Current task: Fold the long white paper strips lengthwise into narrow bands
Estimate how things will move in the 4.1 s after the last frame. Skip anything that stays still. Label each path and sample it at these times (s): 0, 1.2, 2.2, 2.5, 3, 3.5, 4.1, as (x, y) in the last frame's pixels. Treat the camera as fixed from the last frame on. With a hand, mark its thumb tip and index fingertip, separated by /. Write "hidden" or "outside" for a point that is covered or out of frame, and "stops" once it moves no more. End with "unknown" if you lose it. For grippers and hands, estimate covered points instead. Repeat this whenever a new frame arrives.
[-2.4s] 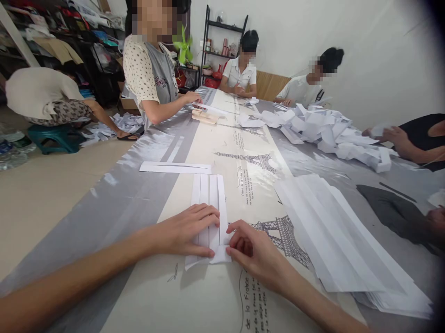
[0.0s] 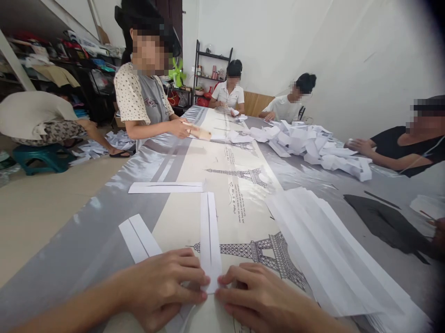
folded white paper strip: (210, 241) (210, 240) (220, 236) (215, 241) (216, 245) (168, 195) (165, 185)
folded white paper strip: (149, 257) (149, 257) (165, 265) (170, 268) (167, 273) stops
left hand: (180, 302)/(209, 309) (187, 304)/(216, 301) unknown
right hand: (228, 307)/(216, 300) (229, 301)/(218, 302) (238, 290)/(226, 288) (251, 279)/(237, 290) (260, 265)/(251, 269) (278, 225)/(274, 213) (301, 223)/(296, 208)

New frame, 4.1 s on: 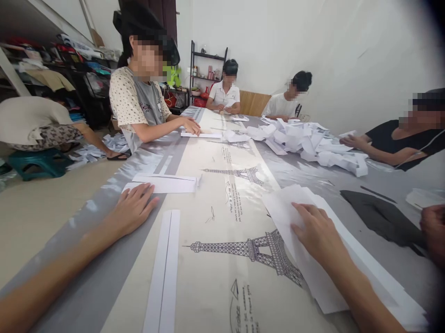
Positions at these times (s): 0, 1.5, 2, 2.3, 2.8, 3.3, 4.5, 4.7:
long white paper sheet: (308, 246) (218, 252) (215, 248) (211, 254) (212, 252) (214, 250) (207, 266) (205, 273)
left hand: (155, 200)/(155, 187) (210, 229)/(212, 227) (204, 216)/(198, 225) (197, 209)/(202, 225) (206, 220)/(208, 221) (200, 211)/(206, 216) (194, 245)/(193, 248) (200, 263)/(194, 273)
right hand: (298, 220)/(293, 205) (231, 246)/(226, 223) (233, 250)/(225, 235) (231, 279)/(220, 243) (223, 269)/(219, 234) (221, 263)/(222, 266) (226, 268)/(227, 276) (224, 274)/(229, 288)

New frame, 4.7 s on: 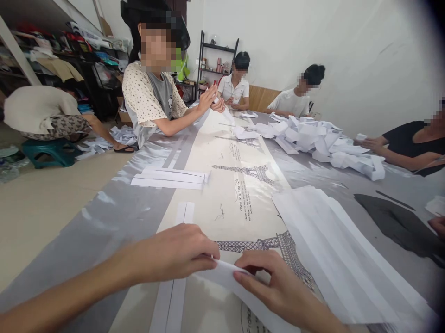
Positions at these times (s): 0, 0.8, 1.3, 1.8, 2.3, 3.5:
long white paper sheet: (221, 273) (220, 271) (218, 260) (206, 245) (204, 244) (225, 271)
left hand: (211, 260)/(206, 270) (213, 267)/(199, 274) (226, 264)/(212, 266) (216, 246)/(210, 247) (215, 245)/(203, 248) (204, 225)/(203, 230)
right hand: (236, 273)/(241, 286) (238, 284)/(230, 272) (239, 275)/(232, 252) (264, 238)/(259, 218) (259, 245)/(255, 224) (247, 270)/(229, 253)

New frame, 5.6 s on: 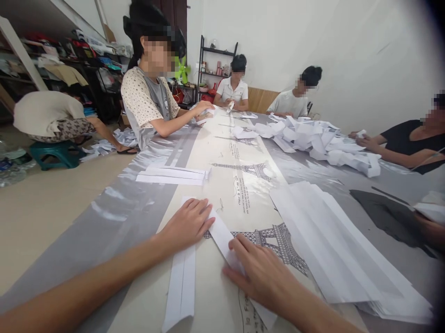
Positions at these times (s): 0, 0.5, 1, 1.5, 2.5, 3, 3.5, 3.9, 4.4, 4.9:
long white paper sheet: (232, 253) (230, 233) (235, 247) (238, 251) (228, 248) (229, 254) (218, 255) (219, 256) (223, 255) (223, 257)
left hand: (213, 219)/(214, 209) (216, 233)/(216, 230) (213, 215)/(213, 215) (210, 213)/(209, 213) (214, 227)/(214, 214) (217, 231)/(220, 218) (218, 230)/(217, 212) (223, 241)/(217, 211) (227, 241)/(215, 211) (226, 236)/(218, 207)
right hand: (230, 267)/(234, 263) (248, 248)/(242, 252) (248, 241)/(234, 234) (248, 242)/(230, 241) (235, 253)/(221, 229) (234, 253)/(220, 230) (232, 271)/(220, 253) (236, 255)/(229, 249) (235, 264)/(244, 277) (236, 266)/(243, 272)

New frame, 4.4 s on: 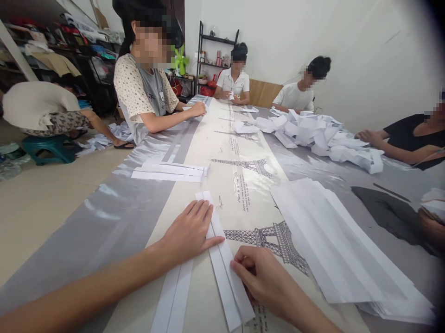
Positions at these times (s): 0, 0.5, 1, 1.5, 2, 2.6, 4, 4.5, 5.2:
left hand: (226, 240)/(214, 209) (225, 235)/(216, 205) (224, 241)/(216, 228) (230, 262)/(218, 233) (233, 261)/(222, 224) (235, 259)/(222, 223) (226, 241)/(217, 200) (222, 231)/(217, 199) (206, 201)/(211, 200)
right hand: (234, 263)/(243, 278) (235, 265)/(243, 272) (235, 262)/(246, 276) (248, 294)/(250, 297) (252, 295)/(262, 300) (250, 287)/(269, 307) (252, 330)/(235, 306) (223, 261)/(241, 277) (219, 269)/(226, 280)

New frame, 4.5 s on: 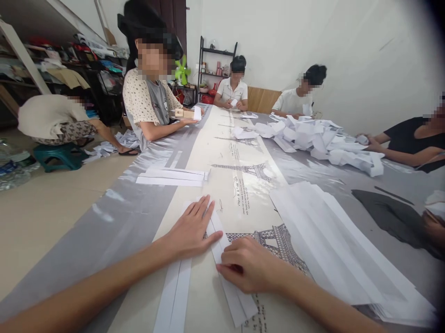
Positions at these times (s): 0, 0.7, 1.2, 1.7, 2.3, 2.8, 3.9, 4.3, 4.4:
long white paper sheet: (222, 254) (221, 249) (223, 253) (226, 252) (224, 255) (228, 241) stops
left hand: (222, 233)/(217, 203) (206, 204)/(211, 203) (201, 203)/(208, 205) (208, 221)/(211, 225) (206, 227)/(201, 233) (211, 228)/(212, 237) (213, 233)/(207, 235) (213, 226)/(209, 230) (213, 226)/(210, 229)
right hand: (223, 263)/(240, 278) (220, 271)/(226, 282) (224, 266)/(244, 277) (242, 251)/(240, 255) (242, 251)/(245, 255) (247, 247)/(253, 262) (238, 249)/(229, 230) stops

